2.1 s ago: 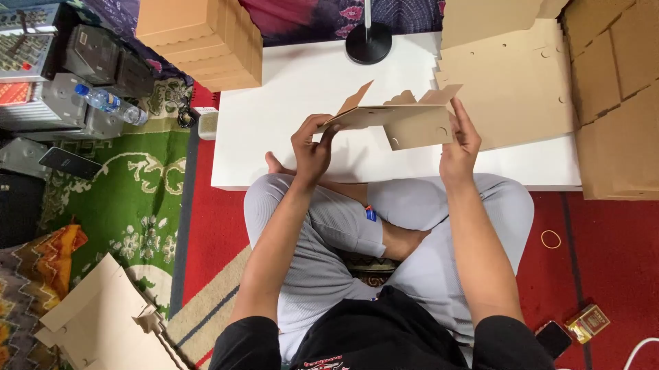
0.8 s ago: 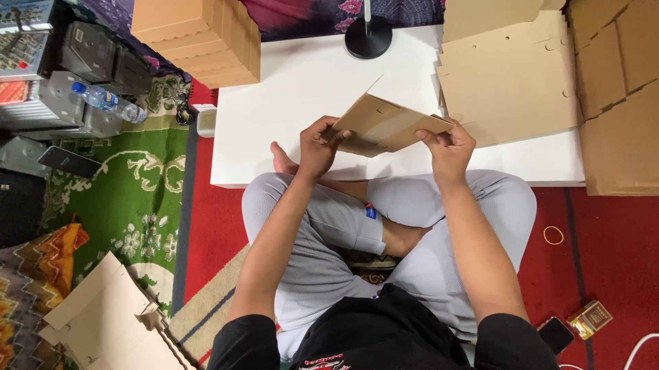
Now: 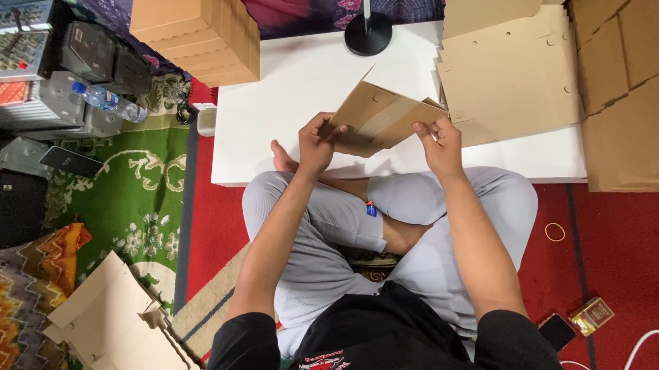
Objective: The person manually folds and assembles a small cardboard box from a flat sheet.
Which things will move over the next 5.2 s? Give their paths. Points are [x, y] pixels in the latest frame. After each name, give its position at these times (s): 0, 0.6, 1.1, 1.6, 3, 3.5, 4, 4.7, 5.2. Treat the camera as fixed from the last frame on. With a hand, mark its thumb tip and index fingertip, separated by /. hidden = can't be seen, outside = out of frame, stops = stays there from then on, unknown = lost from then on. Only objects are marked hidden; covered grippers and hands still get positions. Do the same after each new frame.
right hand: [414, 124]/[417, 116] [418, 125]/[421, 119] [408, 133]/[404, 134] [420, 129]/[412, 129] [416, 129]/[410, 128] [418, 125]/[415, 114] [422, 121]/[434, 92] [423, 125]/[416, 119] [427, 130]/[414, 123]

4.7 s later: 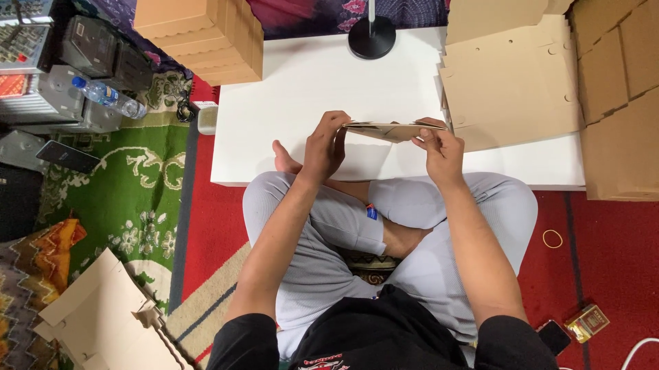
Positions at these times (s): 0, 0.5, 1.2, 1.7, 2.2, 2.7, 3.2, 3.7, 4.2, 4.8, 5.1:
brown cardboard box blank: [392, 131] [383, 125] [378, 130] [382, 127] [378, 108] [388, 103] [393, 107] [396, 108] [390, 107] stops
left hand: [345, 126]/[351, 122] [344, 129]/[351, 124] [337, 122]/[344, 118] [343, 131]/[348, 136] [343, 123]/[341, 123] [348, 129]/[346, 125] [362, 139]/[350, 137] [362, 140]/[348, 137] [366, 144]/[350, 140] [362, 142]/[347, 139] [359, 140]/[345, 137]
right hand: [425, 128]/[418, 122] [430, 133]/[417, 126] [416, 139]/[404, 135] [408, 142]/[395, 139] [417, 129]/[403, 122] [420, 126]/[408, 134] [439, 125]/[424, 132] [439, 128]/[427, 139] [429, 122]/[423, 130] [428, 125]/[422, 134] [428, 127]/[422, 138]

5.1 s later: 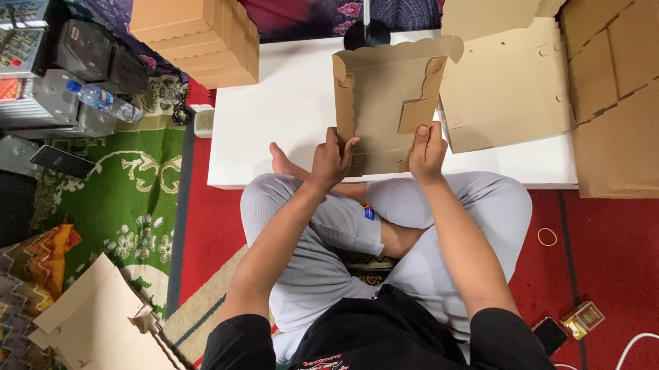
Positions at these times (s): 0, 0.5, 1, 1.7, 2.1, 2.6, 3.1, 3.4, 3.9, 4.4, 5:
left hand: [356, 140]/[342, 137] [356, 140]/[343, 135] [356, 140]/[345, 135] [351, 134]/[346, 122] [346, 134]/[341, 120] [345, 132]/[336, 111] [355, 135]/[334, 107] [357, 135]/[334, 107] [356, 134]/[334, 106] [356, 129]/[331, 99] [353, 129]/[329, 97]
right hand: [425, 127]/[419, 137] [423, 125]/[417, 138] [422, 124]/[417, 138] [423, 124]/[433, 99] [423, 124]/[430, 101] [420, 127]/[432, 102] [411, 130]/[430, 102] [395, 134]/[432, 99] [431, 134]/[416, 121] [444, 125]/[427, 114] [443, 124]/[428, 113]

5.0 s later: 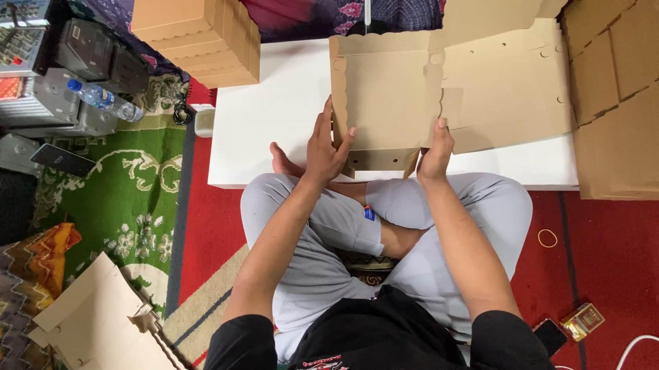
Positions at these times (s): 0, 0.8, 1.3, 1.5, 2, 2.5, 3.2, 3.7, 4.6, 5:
left hand: [353, 128]/[330, 96] [355, 128]/[332, 100] [354, 129]/[332, 102] [355, 129]/[331, 103] [353, 130]/[330, 104] [353, 130]/[331, 105] [352, 132]/[328, 109] [351, 131]/[328, 112] [348, 128]/[333, 105] [337, 125]/[325, 93]
right hand: [444, 124]/[429, 113] [442, 121]/[430, 110] [441, 121]/[429, 112] [442, 120]/[429, 112] [441, 120]/[429, 112] [440, 118]/[430, 110] [438, 120]/[435, 110] [437, 118]/[430, 110] [433, 118]/[424, 114] [426, 118]/[424, 107]

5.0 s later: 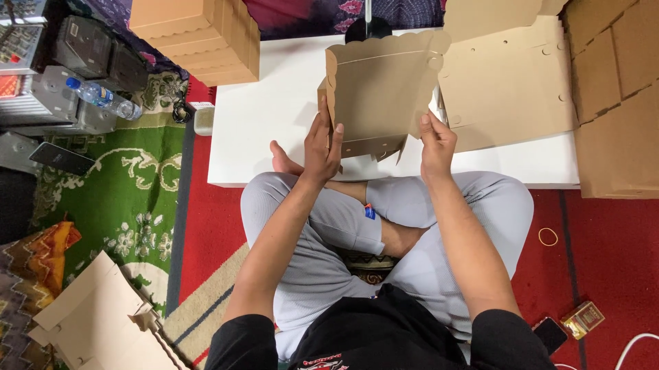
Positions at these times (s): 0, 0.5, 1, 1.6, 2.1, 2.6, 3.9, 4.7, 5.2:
brown cardboard box blank: [380, 99] [378, 103] [377, 111] [376, 124] [376, 128] [374, 128] [372, 132] stops
left hand: [337, 124]/[324, 92] [337, 129]/[331, 99] [349, 129]/[331, 96] [339, 125]/[325, 96] [331, 125]/[326, 104] [331, 123]/[330, 117] [332, 129]/[341, 114] [333, 126]/[346, 123] [328, 121]/[327, 111]
right hand: [426, 117]/[424, 106] [408, 125]/[422, 101] [398, 131]/[422, 99] [410, 127]/[425, 101] [415, 123]/[424, 105] [425, 118]/[428, 122] [419, 123]/[438, 97] [430, 120]/[430, 116] [425, 129]/[426, 124]

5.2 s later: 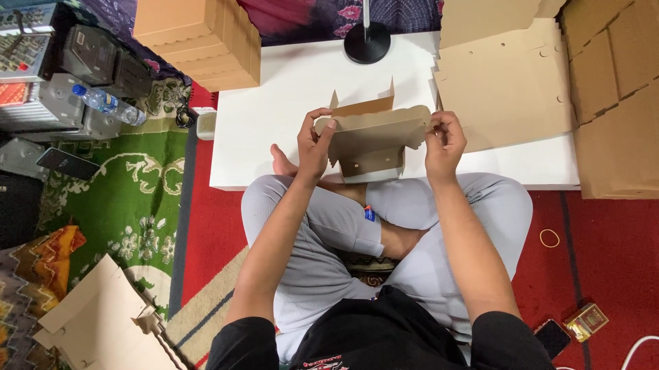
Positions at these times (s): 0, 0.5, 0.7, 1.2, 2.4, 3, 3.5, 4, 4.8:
left hand: [328, 123]/[327, 112] [343, 133]/[347, 121] [343, 135]/[352, 129] [344, 133]/[348, 135] [345, 133]/[344, 126] [354, 139]/[357, 135] [360, 141]/[368, 144] [353, 131]/[356, 134] [341, 127]/[343, 129]
right hand: [425, 129]/[425, 124] [417, 124]/[423, 113] [417, 124]/[421, 116] [421, 126]/[423, 125] [413, 138]/[416, 124] [400, 137]/[399, 135] [387, 141]/[380, 145] [412, 131]/[406, 134] [405, 129]/[411, 135]

